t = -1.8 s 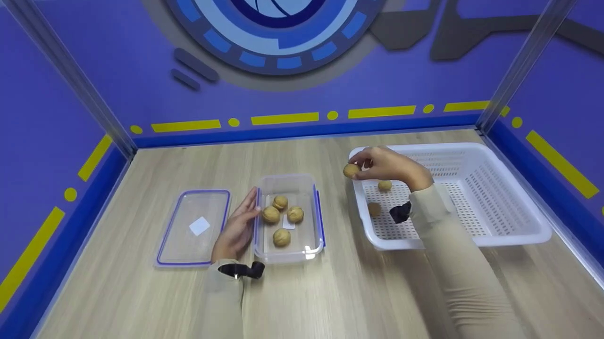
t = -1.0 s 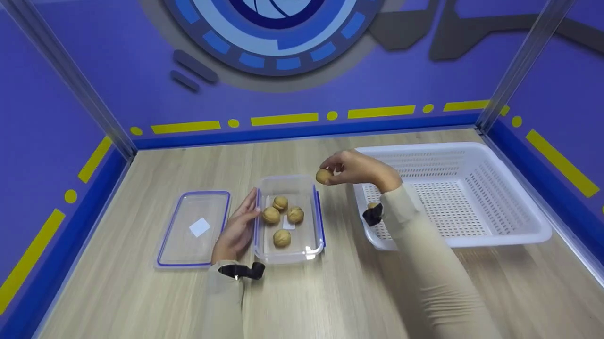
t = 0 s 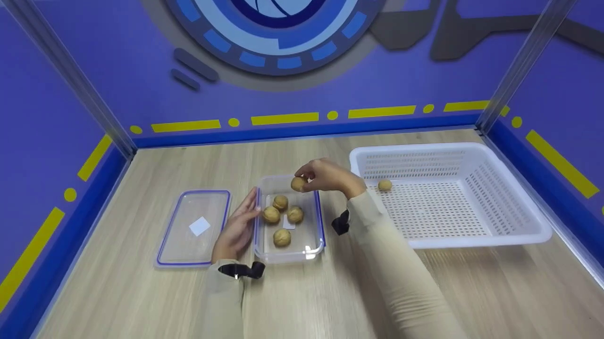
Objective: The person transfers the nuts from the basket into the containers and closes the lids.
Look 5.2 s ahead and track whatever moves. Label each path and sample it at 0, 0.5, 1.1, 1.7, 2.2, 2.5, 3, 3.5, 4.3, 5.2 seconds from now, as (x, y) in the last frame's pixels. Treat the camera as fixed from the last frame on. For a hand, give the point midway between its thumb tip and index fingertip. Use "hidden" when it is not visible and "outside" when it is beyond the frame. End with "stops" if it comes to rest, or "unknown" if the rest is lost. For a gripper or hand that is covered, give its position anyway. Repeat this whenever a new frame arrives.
walnut: (298, 184) (292, 187) (290, 195) (291, 200) (293, 202) stops
right hand: (303, 188) (296, 191) (296, 198) (298, 202) (296, 202) (294, 204) (294, 204) (295, 203) (320, 183) (360, 176)

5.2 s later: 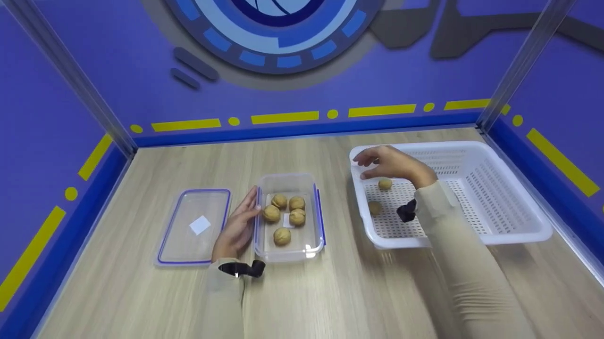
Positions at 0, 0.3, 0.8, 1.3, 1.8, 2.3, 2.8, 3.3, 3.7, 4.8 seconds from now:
walnut: (375, 208) (375, 208) (375, 208) (375, 208) (374, 207) (375, 208) (374, 207) (375, 207) (375, 203) (373, 190)
right hand: (361, 174) (370, 182) (378, 198) (378, 209) (378, 212) (377, 212) (378, 213) (378, 212) (379, 208) (377, 196)

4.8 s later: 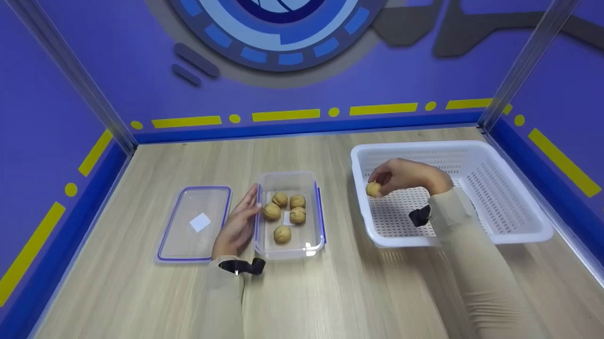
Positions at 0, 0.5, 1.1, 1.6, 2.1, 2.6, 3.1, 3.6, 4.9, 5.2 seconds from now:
walnut: (374, 189) (372, 185) (370, 178) (359, 175) (346, 175) (328, 179) (311, 187) (299, 194) (285, 210) (285, 212)
right hand: (378, 195) (377, 191) (374, 184) (363, 182) (350, 181) (332, 184) (315, 192) (302, 198) (290, 212) (290, 215)

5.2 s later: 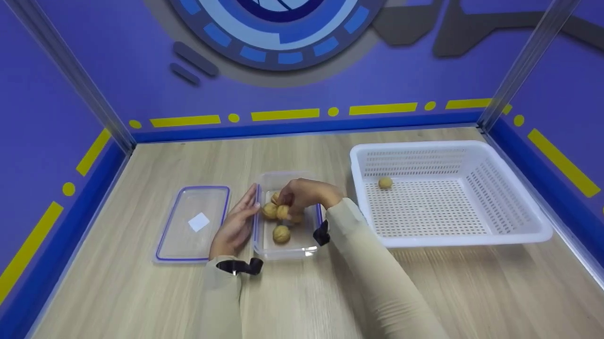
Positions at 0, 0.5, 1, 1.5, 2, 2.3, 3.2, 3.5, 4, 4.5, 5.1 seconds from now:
right hand: (289, 215) (290, 216) (290, 218) (291, 217) (291, 211) (294, 203) (325, 179) (339, 174) (360, 167) (375, 174) (381, 182)

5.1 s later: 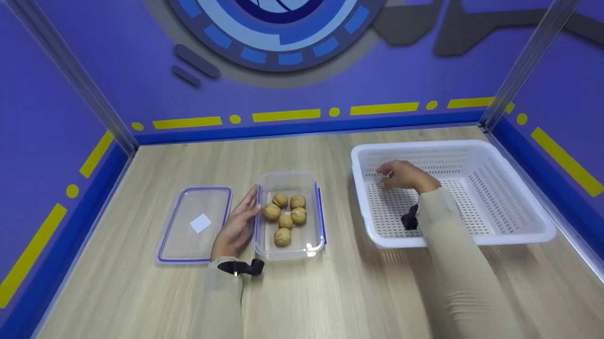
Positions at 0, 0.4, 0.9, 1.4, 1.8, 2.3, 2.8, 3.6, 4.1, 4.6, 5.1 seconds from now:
walnut: (385, 184) (383, 187) (383, 189) (383, 190) (381, 186) (380, 184) (379, 182) (376, 175) (373, 171) (369, 170) (365, 166)
right hand: (382, 183) (383, 188) (386, 193) (386, 193) (384, 190) (383, 188) (383, 187) (379, 180) (375, 177) (371, 176) (366, 172)

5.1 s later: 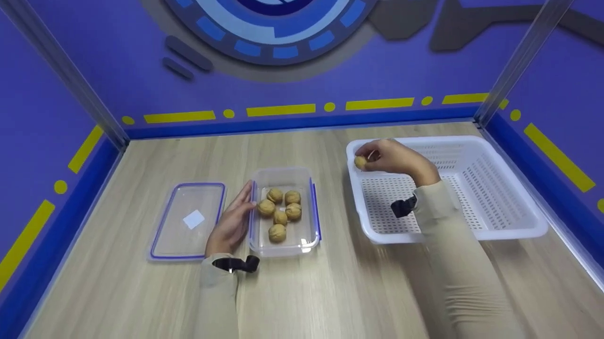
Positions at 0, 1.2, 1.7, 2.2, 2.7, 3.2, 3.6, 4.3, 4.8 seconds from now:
walnut: (361, 162) (298, 180) (280, 194) (279, 202) (280, 204) stops
left hand: (259, 196) (258, 196) (259, 196) (259, 196) (259, 196) (258, 196) (258, 196) (254, 195) (206, 186)
right hand: (362, 168) (304, 185) (287, 196) (285, 204) (287, 207) (285, 209) (284, 208) (282, 196) (265, 165)

